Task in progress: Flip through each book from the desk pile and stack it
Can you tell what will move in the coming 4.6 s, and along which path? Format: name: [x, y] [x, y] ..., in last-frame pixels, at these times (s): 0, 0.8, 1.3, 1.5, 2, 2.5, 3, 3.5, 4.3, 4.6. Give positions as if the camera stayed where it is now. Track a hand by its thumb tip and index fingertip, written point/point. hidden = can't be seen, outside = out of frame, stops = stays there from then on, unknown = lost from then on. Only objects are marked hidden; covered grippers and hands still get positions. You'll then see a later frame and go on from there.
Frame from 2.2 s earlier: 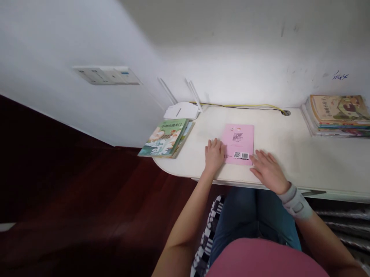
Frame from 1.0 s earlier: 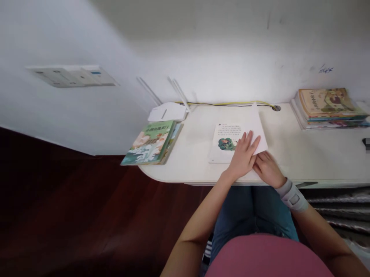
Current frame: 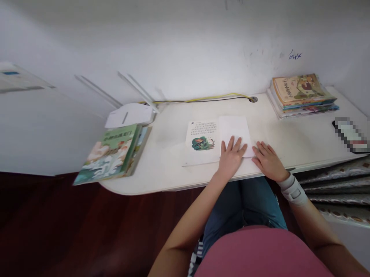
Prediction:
pink picture book: [219, 140] [219, 143] [220, 143] [222, 140] [221, 141] [224, 139] [224, 139] [226, 139] [228, 140] [229, 139]
left hand: [239, 154]/[246, 146] [244, 157]/[250, 150] [248, 159]/[251, 149] [240, 153]/[237, 138] [240, 153]/[237, 139] [242, 152]/[238, 138] [238, 148]/[230, 133] [240, 148]/[234, 133] [243, 147]/[237, 133] [244, 146]/[238, 132]

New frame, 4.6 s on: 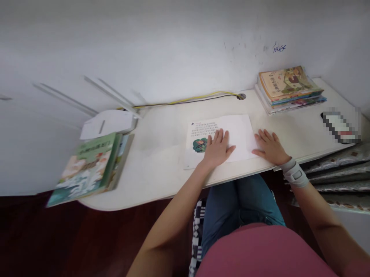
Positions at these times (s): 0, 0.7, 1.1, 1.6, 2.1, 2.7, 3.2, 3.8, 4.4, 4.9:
pink picture book: [219, 140] hidden hidden [224, 138] [226, 139] [228, 140] [232, 139] [233, 140] [234, 139] [241, 137]
right hand: [252, 150]/[255, 135] [252, 151]/[253, 136] [252, 150]/[254, 136] [252, 151]/[254, 135] [252, 151]/[253, 137] [253, 151]/[253, 137] [252, 150]/[254, 136] [236, 159]/[234, 149] [259, 138]/[248, 129] [276, 144]/[272, 133]

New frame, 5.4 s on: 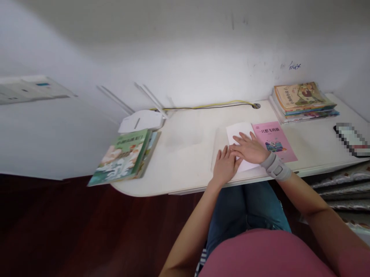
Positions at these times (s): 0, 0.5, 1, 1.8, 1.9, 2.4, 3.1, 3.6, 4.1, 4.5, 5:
pink picture book: [257, 144] [258, 144] [264, 144] [262, 145] [264, 144] [263, 146] [263, 147] [264, 147] [263, 149] [261, 147] [260, 148]
clear plastic book cover: [234, 148] [228, 147] [228, 147] [225, 144] [226, 144] [225, 145] [227, 152] [227, 154] [225, 155] stops
left hand: [241, 159]/[236, 148] [244, 161]/[231, 144] [237, 160]/[235, 148] [239, 162]/[236, 147] [239, 161]/[234, 147] [240, 161]/[233, 147] [237, 140]/[232, 130] [238, 140]/[232, 129] [238, 140]/[231, 128] [234, 139]/[229, 129] [225, 141]/[221, 134]
right hand: [232, 154]/[229, 148] [231, 152]/[232, 147] [243, 146]/[240, 139] [244, 134]/[244, 121] [245, 134]/[246, 121] [244, 135]/[247, 126] [244, 138]/[246, 130] [245, 137]/[248, 131] [241, 136]/[244, 127] [247, 157]/[248, 140] [245, 162]/[246, 144]

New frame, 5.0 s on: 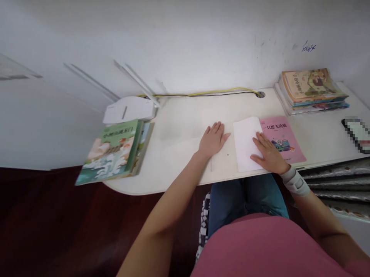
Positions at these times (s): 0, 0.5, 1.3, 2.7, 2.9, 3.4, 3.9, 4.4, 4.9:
pink picture book: [266, 143] [265, 143] [264, 145] [258, 146] [257, 145] [258, 146] stops
left hand: [228, 134]/[223, 126] [228, 134]/[223, 125] [224, 139]/[218, 129] [222, 143]/[214, 132] [221, 142]/[213, 130] [209, 146]/[203, 134] [212, 159]/[208, 146] [210, 160]/[210, 153] [213, 162]/[216, 155]
right hand: [251, 157]/[251, 138] [259, 144]/[258, 129] [259, 142]/[258, 129] [243, 158]/[249, 138] [241, 159]/[248, 139] [249, 153]/[251, 137] [245, 173]/[251, 144] [245, 162]/[249, 145] [241, 176]/[245, 152]

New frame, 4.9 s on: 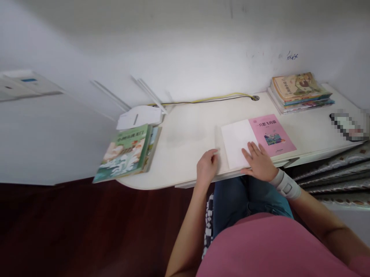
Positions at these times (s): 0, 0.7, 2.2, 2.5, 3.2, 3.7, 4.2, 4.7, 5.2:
pink picture book: [256, 141] [254, 131] [248, 134] [248, 134] [248, 132] [247, 134] [246, 133] [245, 129] [245, 129]
clear plastic book cover: [232, 147] [254, 131] [248, 132] [248, 132] [248, 131] [247, 132] [246, 132] [245, 128] [245, 128]
left hand: [215, 156]/[217, 151] [240, 147]/[227, 125] [225, 121]/[224, 115] [247, 125]/[241, 119] [246, 131]/[244, 120] [239, 128]/[234, 120] [231, 127]/[222, 118] [228, 120]/[226, 116] [227, 120]/[223, 123]
right hand: [240, 168]/[243, 146] [265, 145]/[262, 146] [261, 116]/[255, 109] [262, 115]/[256, 108] [236, 134]/[235, 122] [250, 132]/[247, 122] [256, 124]/[254, 119] [258, 119]/[254, 115] [263, 113]/[262, 118]

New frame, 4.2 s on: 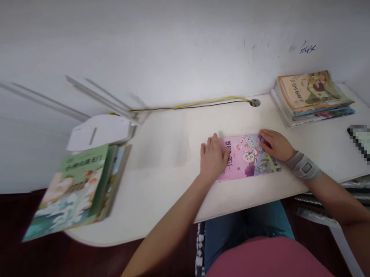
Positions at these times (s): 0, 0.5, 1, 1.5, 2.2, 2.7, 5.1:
pink picture book: [246, 155] [245, 153] [247, 155] [247, 157] [247, 161] [252, 159] [314, 86]
clear plastic book cover: [246, 154] [245, 151] [247, 154] [247, 157] [247, 161] [252, 159] [314, 86]
left hand: [227, 148]/[216, 134] [222, 145]/[221, 136] [221, 145]/[215, 148] [219, 141]/[216, 153] [227, 146]/[236, 140] [226, 145]/[233, 139] [295, 94]/[289, 86]
right hand: [259, 144]/[256, 134] [263, 140]/[257, 132] [271, 136]/[268, 139] [266, 133]/[272, 141] [244, 163]/[240, 144] [267, 153]/[271, 136] [284, 164]/[284, 152]

